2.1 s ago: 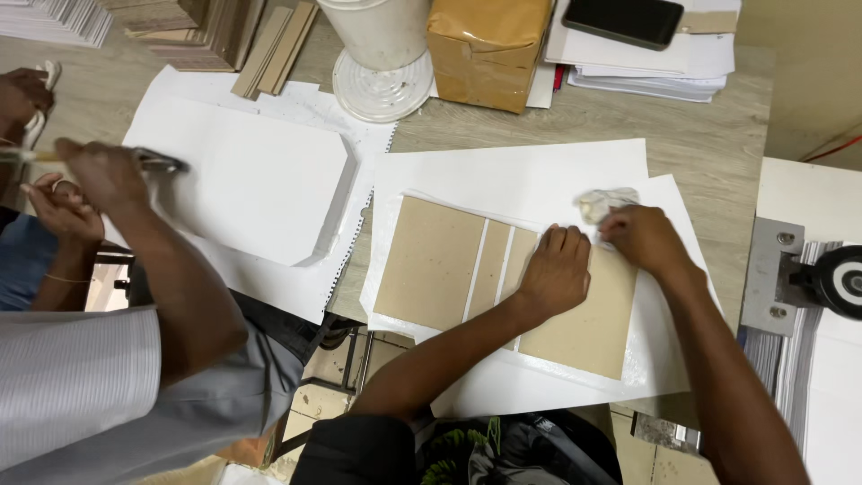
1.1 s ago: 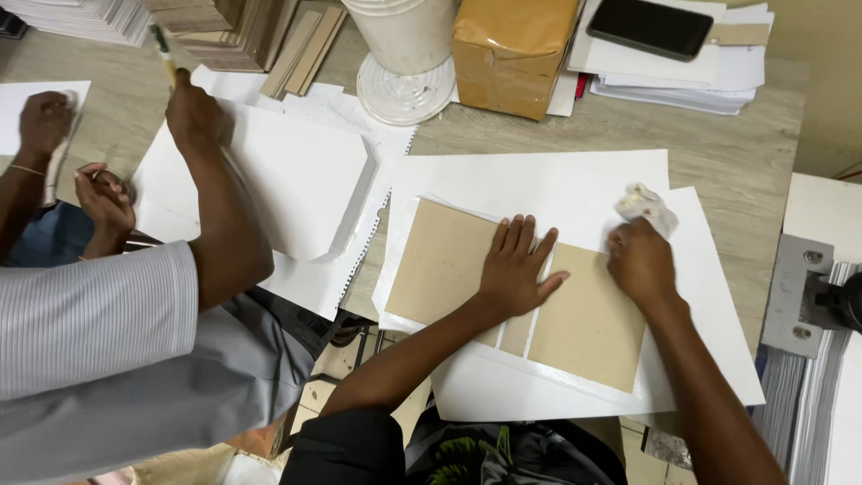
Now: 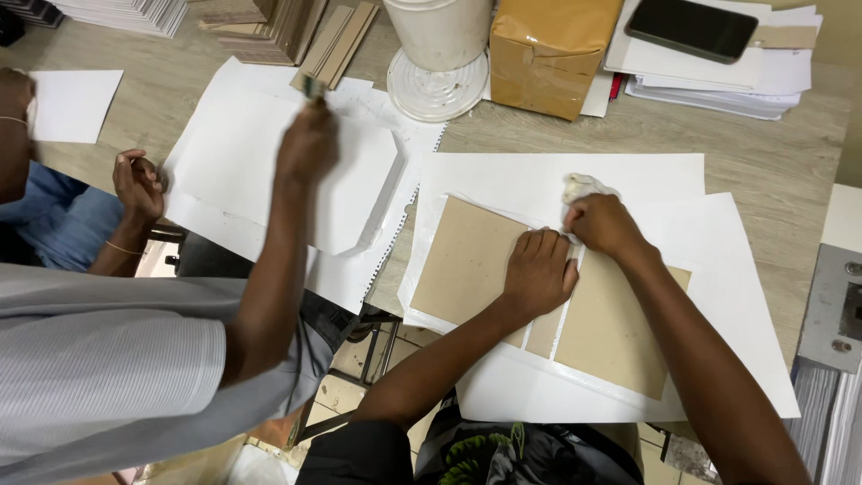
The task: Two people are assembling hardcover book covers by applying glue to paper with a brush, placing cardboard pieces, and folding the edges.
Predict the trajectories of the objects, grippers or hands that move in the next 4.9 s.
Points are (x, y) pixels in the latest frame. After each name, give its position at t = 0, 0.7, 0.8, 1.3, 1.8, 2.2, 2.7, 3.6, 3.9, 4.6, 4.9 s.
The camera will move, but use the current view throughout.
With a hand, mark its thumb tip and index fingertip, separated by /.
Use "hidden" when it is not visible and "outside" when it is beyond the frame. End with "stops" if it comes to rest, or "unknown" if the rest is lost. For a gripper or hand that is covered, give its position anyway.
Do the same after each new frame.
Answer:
book cover of cardboard panels on white paper: (550, 295) (546, 296) (547, 295) (548, 298) (596, 327) (598, 329) (590, 330) (583, 338) stops
crumpled white rag: (585, 191) (706, 227) (707, 226) (697, 229) (777, 261) (724, 260) (731, 266) (610, 214) (561, 192) (509, 175) (639, 236)
left hand: (572, 266)/(564, 257) (581, 272)/(571, 245) (580, 272)/(569, 243) (579, 276)/(565, 236) (618, 292)/(610, 253) (610, 288)/(597, 259) (554, 260)/(555, 241) (517, 253)/(522, 234) (516, 255)/(523, 244) (508, 254)/(513, 252) (504, 258)/(510, 258)
right hand: (576, 229)/(563, 239) (664, 263)/(649, 250) (659, 266)/(649, 249) (652, 262)/(653, 263) (749, 296)/(740, 296) (648, 278)/(658, 270) (684, 300)/(668, 290) (579, 254)/(562, 248) (535, 231)/(528, 235) (483, 219)/(480, 220) (616, 276)/(613, 276)

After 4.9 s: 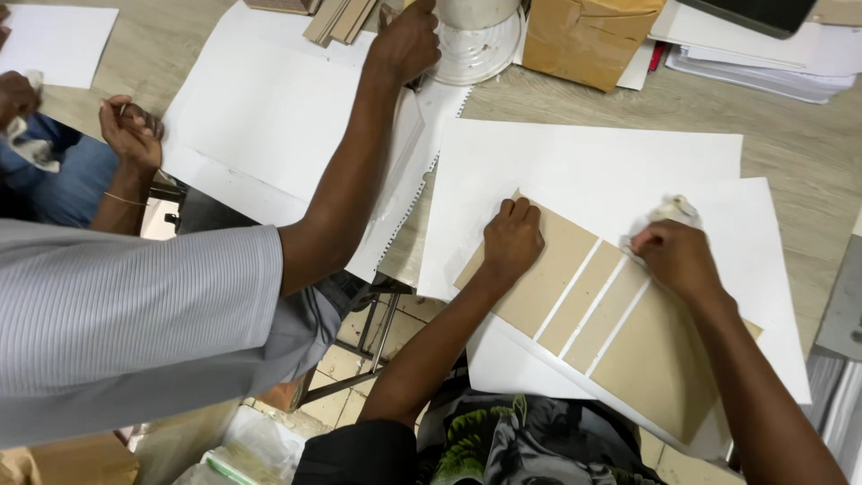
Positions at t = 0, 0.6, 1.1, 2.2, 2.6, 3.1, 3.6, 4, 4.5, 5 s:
book cover of cardboard panels on white paper: (602, 313) (599, 313) (612, 308) (584, 311) (584, 313) (558, 300) (550, 299) stops
crumpled white rag: (669, 216) (792, 277) (792, 277) (792, 277) (792, 277) (792, 277) (792, 277) (796, 271) (754, 258) (706, 249)
left hand: (527, 231)/(533, 231) (594, 392)/(576, 309) (603, 369)/(574, 306) (563, 250)/(577, 254) (579, 264)/(595, 251) (575, 252)/(588, 234) (611, 279)/(620, 257) (620, 298)/(652, 284) (632, 296)/(637, 297) (623, 300)/(632, 284)
right hand: (639, 256)/(636, 256) (690, 248)/(685, 241) (593, 225)/(587, 231) (573, 432)/(551, 420) (668, 333)/(687, 278) (681, 324)/(699, 285) (658, 321)/(677, 298) (724, 283)/(727, 273) (707, 310)/(692, 304) (656, 293)/(651, 282)

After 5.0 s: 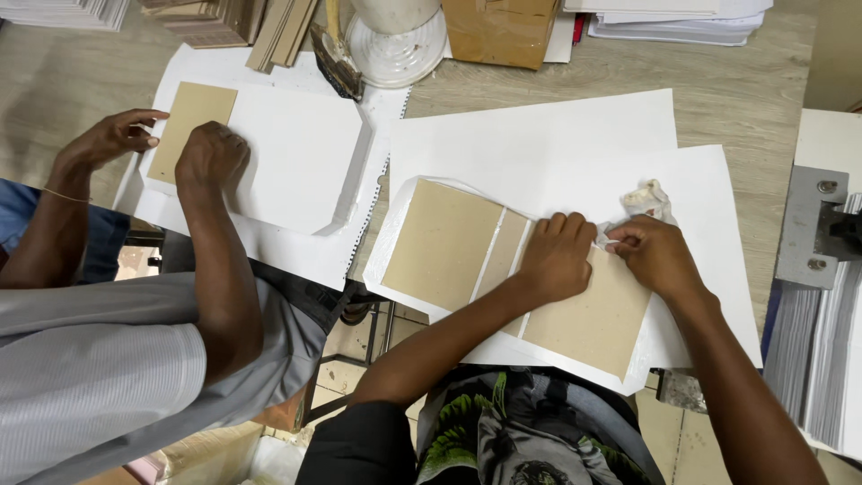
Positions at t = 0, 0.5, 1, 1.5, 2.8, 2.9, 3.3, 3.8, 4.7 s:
book cover of cardboard panels on white paper: (513, 276) (523, 283) (524, 284) (527, 292) (521, 292) (521, 288) (523, 290) (519, 291) (594, 324)
crumpled white rag: (646, 203) (649, 212) (649, 211) (647, 211) (481, 163) (526, 179) (645, 240) (659, 173) (659, 173)
left hand: (582, 267)/(589, 250) (435, 213)/(441, 184) (429, 232)/(437, 190) (512, 246)/(527, 232) (444, 245)/(448, 235) (440, 242)/(447, 237) (437, 246)/(444, 240) (430, 241)/(439, 247) (468, 230)/(473, 226)
right hand: (615, 255)/(609, 245) (619, 257)/(614, 255) (617, 256)/(613, 248) (615, 254)/(605, 241) (455, 205)/(453, 208) (509, 225)/(504, 230) (640, 257)/(642, 263) (491, 197)/(499, 205) (506, 227)/(523, 245)

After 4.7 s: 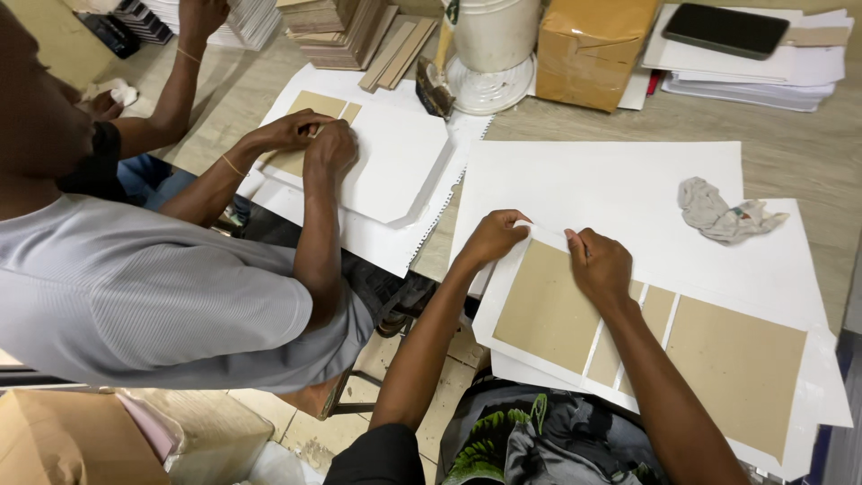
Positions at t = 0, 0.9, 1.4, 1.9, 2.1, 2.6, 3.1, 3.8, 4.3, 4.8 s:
left hand: (533, 236)/(538, 235) (530, 232)/(533, 240) (536, 231)/(530, 249) (529, 234)/(529, 247) (531, 236)/(531, 247) (492, 240)/(498, 256) (492, 364)/(495, 382) (488, 360)/(495, 378) (495, 358)/(498, 373) (484, 341)/(500, 361)
right hand: (569, 239)/(582, 261) (570, 242)/(582, 263) (571, 241)/(581, 261) (571, 242)/(580, 262) (571, 242)/(580, 263) (574, 242)/(582, 263) (574, 246)/(583, 265) (574, 247)/(579, 269) (575, 246)/(582, 268) (546, 222)/(539, 235)

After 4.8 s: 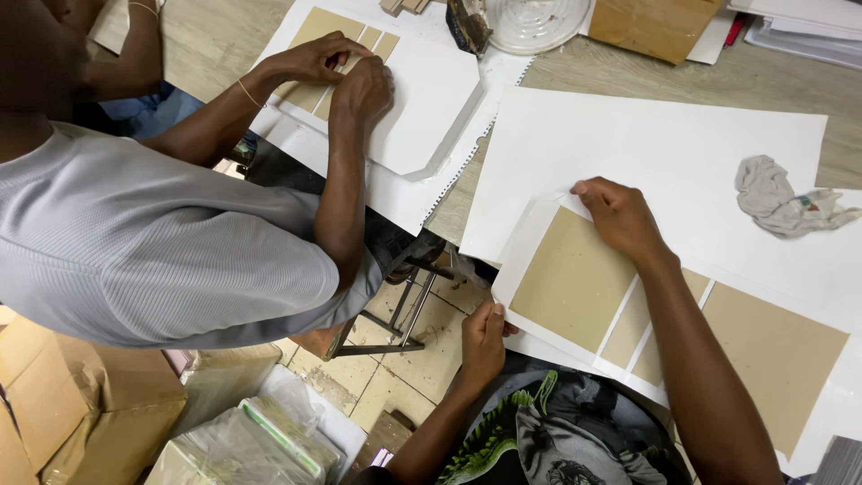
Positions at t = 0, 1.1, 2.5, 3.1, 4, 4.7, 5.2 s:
book cover of cardboard panels on white paper: (673, 330) (654, 322) (682, 315) (681, 312) (689, 315) (685, 313) (697, 307)
crumpled white rag: (788, 202) (788, 202) (788, 202) (788, 202) (788, 202) (572, 308) (654, 177)
left hand: (498, 311)/(512, 332) (516, 300)/(511, 288) (593, 270)/(551, 216) (595, 261)/(567, 220) (527, 313)/(520, 346) (575, 334)/(571, 354) (608, 326)/(606, 296)
right hand: (583, 189)/(572, 202) (562, 189)/(556, 199) (578, 173)/(560, 194) (594, 167)/(565, 187) (644, 162)/(661, 150) (557, 315)/(572, 313) (652, 195)/(645, 189)

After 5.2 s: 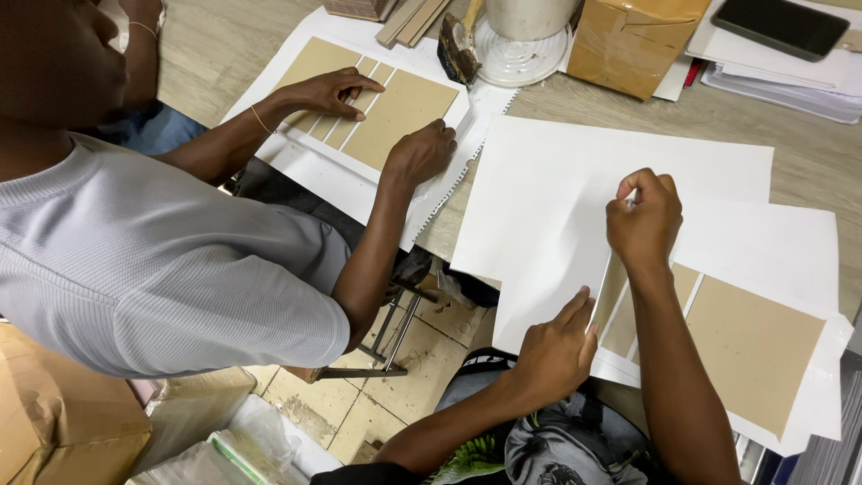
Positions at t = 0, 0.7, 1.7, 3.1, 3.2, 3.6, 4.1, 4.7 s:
book cover of cardboard panels on white paper: (676, 317) (694, 307) (682, 316) stops
crumpled white rag: (630, 199) (612, 323) (711, 462) (717, 444) (716, 444) (707, 410) (567, 313) (575, 282)
left hand: (597, 336)/(593, 308) (614, 351)/(618, 346) (550, 315)/(551, 311) (538, 289)/(513, 301) (536, 281)/(516, 302) (553, 331)/(564, 319) (543, 333)/(549, 290) (541, 330)/(540, 287)
right hand: (630, 215)/(624, 209) (605, 334)/(608, 341) (776, 438)/(734, 438) (762, 426)/(731, 444) (763, 423)/(733, 444) (755, 392)/(735, 399) (556, 307)/(557, 301) (555, 276)/(550, 274)

